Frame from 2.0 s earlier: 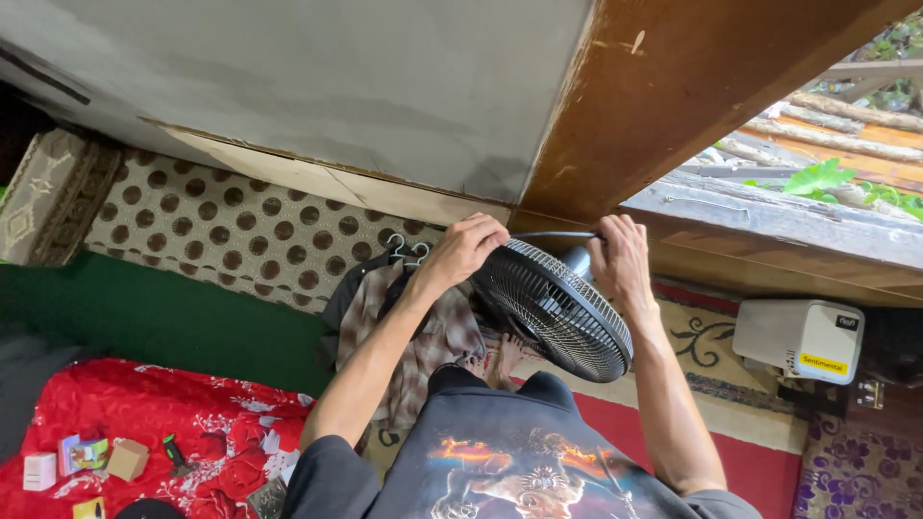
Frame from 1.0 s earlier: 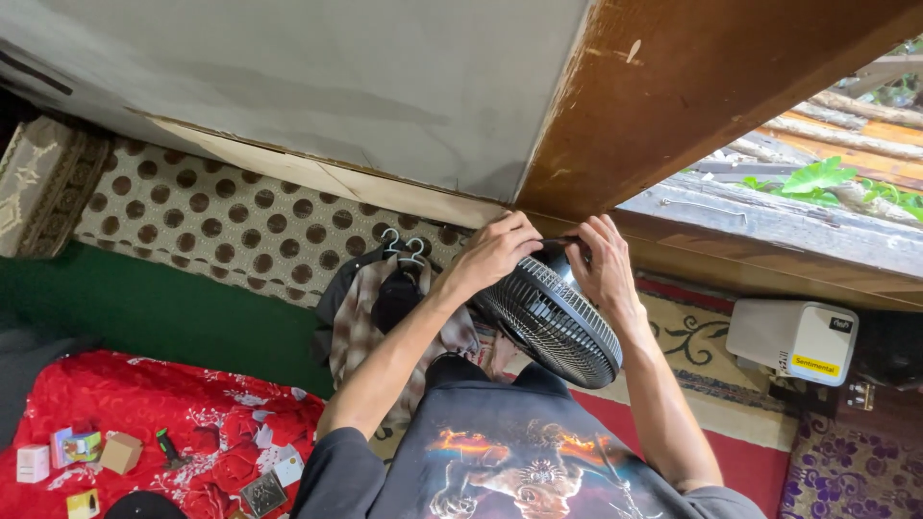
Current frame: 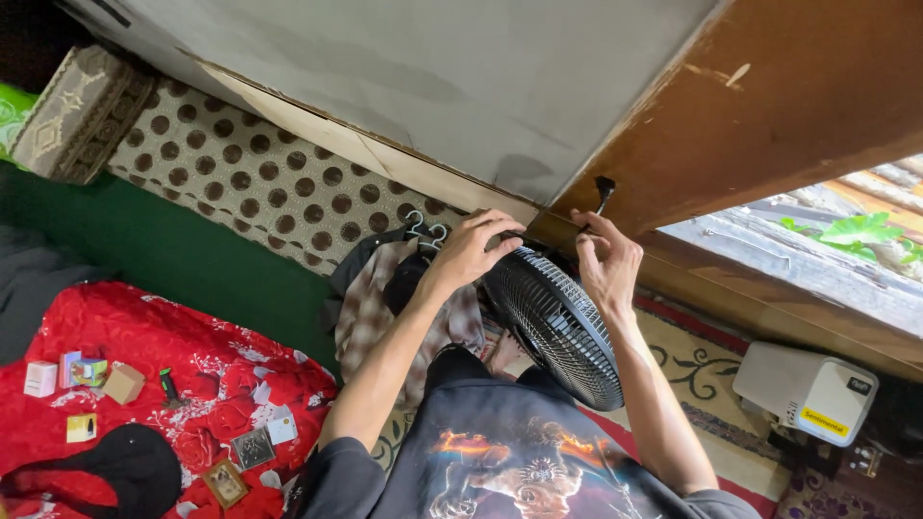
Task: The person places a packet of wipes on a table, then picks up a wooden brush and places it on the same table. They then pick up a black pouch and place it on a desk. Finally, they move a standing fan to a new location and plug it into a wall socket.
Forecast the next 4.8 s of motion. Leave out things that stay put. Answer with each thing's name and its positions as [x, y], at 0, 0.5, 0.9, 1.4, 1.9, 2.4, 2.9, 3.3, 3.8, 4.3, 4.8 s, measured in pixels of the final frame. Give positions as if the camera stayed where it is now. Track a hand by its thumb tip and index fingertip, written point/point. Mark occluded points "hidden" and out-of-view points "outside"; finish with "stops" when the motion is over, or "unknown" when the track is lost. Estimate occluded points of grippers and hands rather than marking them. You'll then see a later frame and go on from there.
black fan power plug with cord: [603, 189] [547, 146] [515, 112] [486, 67] outside outside outside outside outside outside outside
left hand: [522, 239]/[522, 231] [494, 230]/[497, 220] [458, 183]/[461, 161] [405, 144]/[405, 117] [386, 88]/[383, 55] outside outside outside outside outside outside
right hand: [581, 238]/[573, 218] [579, 212]/[583, 173] [539, 161]/[536, 150] [498, 113]/[513, 89] [478, 13]/outside outside outside outside outside outside outside

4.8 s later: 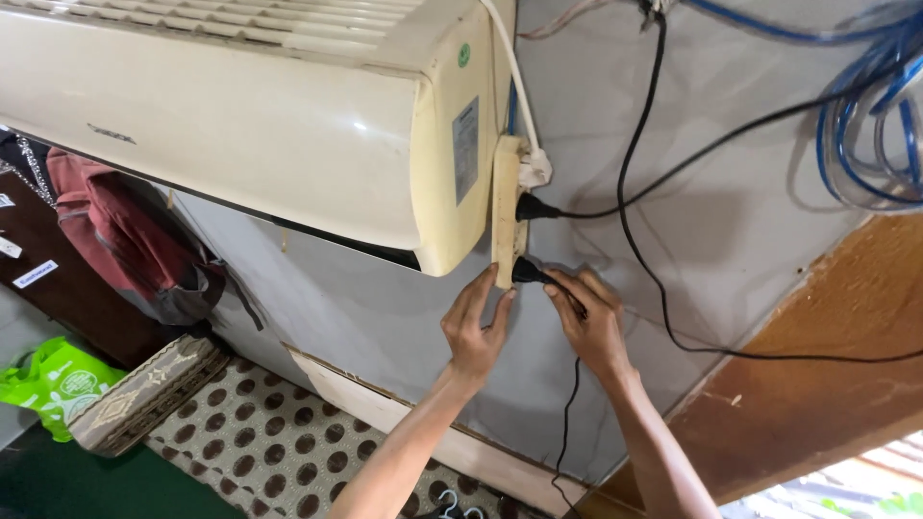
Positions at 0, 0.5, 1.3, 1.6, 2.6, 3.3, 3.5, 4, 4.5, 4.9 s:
left hand: [511, 289]/[498, 267] [525, 321]/[503, 285] [580, 446]/[563, 395] [621, 495]/[609, 441] outside outside outside outside outside outside
right hand: [547, 284]/[543, 270] [565, 298]/[561, 277] [621, 438]/[629, 409] [670, 506]/[678, 476] outside outside outside outside outside outside

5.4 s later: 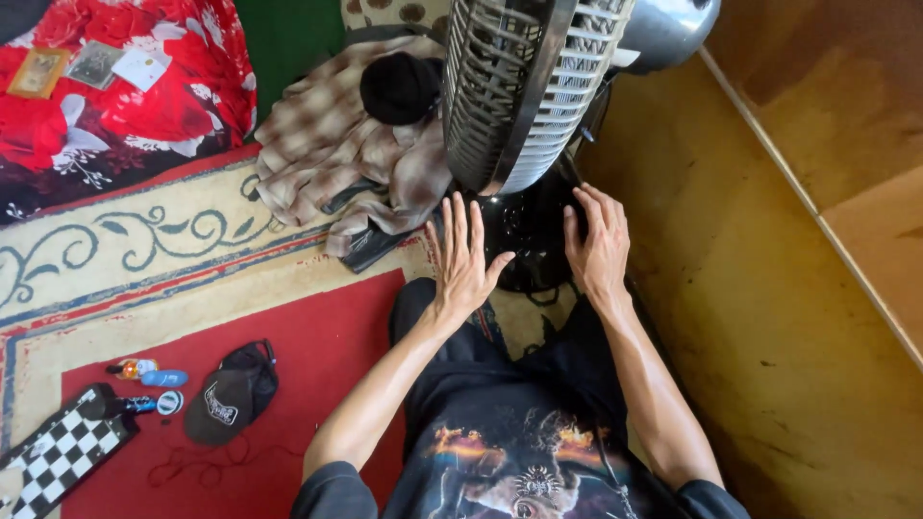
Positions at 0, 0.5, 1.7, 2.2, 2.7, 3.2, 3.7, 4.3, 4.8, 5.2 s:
left hand: [515, 253]/[475, 204] [520, 231]/[482, 192] [559, 172]/[549, 148] [538, 151]/[530, 148] [541, 144]/[531, 144] [540, 144]/[530, 146] [536, 150]/[529, 154] [525, 194]/[499, 184] [440, 278]/[396, 251] [312, 340]/[259, 334]
right hand: [568, 208]/[575, 190] [555, 172]/[562, 171] [578, 177]/[592, 141] [576, 173]/[593, 134] [574, 168]/[592, 129] [573, 168]/[591, 130] [569, 168]/[588, 132] [550, 195]/[567, 156] [475, 256]/[488, 217] [346, 306]/[339, 262]

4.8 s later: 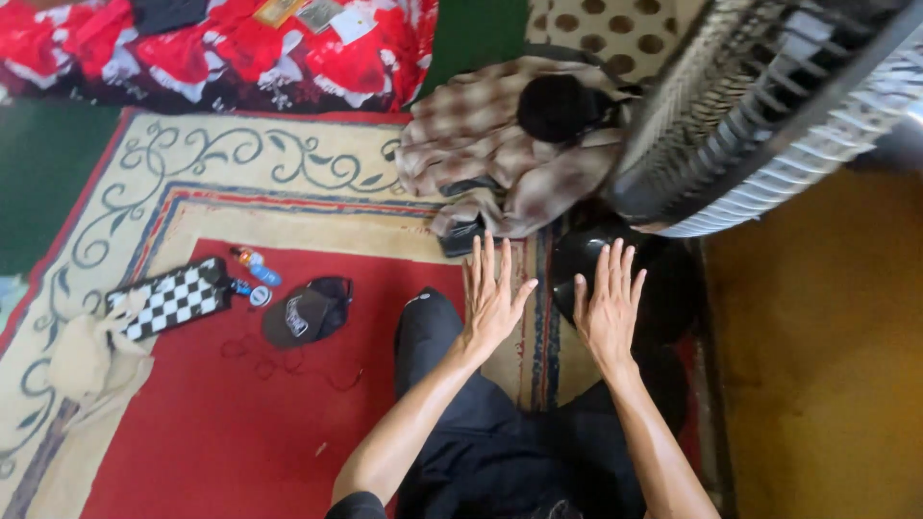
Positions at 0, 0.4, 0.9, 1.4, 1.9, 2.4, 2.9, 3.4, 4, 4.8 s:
dark bottle with black cap: [236, 287] [236, 287] [236, 287] [236, 287] [236, 287] [244, 290] [238, 293] [212, 305] [103, 294] [72, 59]
amber glass perfume bottle: [247, 257] [247, 257] [247, 257] [247, 257] [247, 257] [247, 257] [245, 260] [249, 270] [135, 243] [100, 29]
small blue bottle: [264, 274] [264, 274] [264, 274] [264, 274] [264, 274] [264, 280] hidden hidden [138, 227] outside
left hand: [536, 284]/[507, 243] [402, 290]/[364, 266] [280, 330]/[234, 324] [249, 304]/[206, 305] [239, 286]/[204, 278] [245, 285]/[220, 275] [234, 282]/[206, 281] [208, 294]/[175, 296] [89, 284]/[51, 283] [50, 30]/[8, 12]
right hand: [578, 278]/[606, 247] [442, 273]/[454, 232] [325, 281]/[317, 244] [264, 283]/[255, 254] [253, 281]/[243, 261] [266, 279]/[259, 276] [238, 263]/[233, 247] [240, 269]/[238, 259] [112, 237]/[120, 224] [72, 1]/outside

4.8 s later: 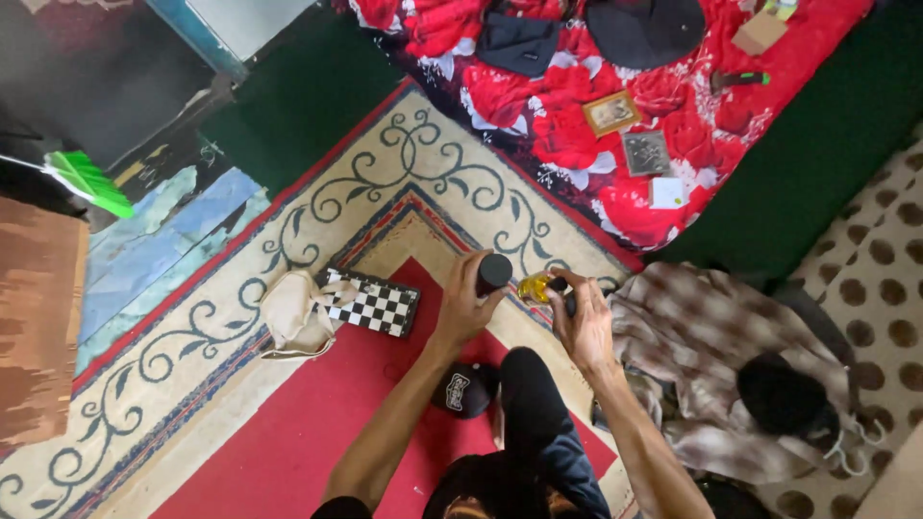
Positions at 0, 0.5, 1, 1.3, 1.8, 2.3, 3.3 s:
dark bottle with black cap: [493, 272] [671, 123] outside outside outside outside outside
amber glass perfume bottle: [539, 288] [736, 166] outside outside outside outside outside
small blue bottle: [570, 304] [801, 187] outside outside outside outside outside
left hand: [510, 287]/[490, 254] [686, 157]/[661, 88] outside outside outside outside outside
right hand: [547, 290]/[557, 268] [760, 162]/[792, 128] outside outside outside outside outside

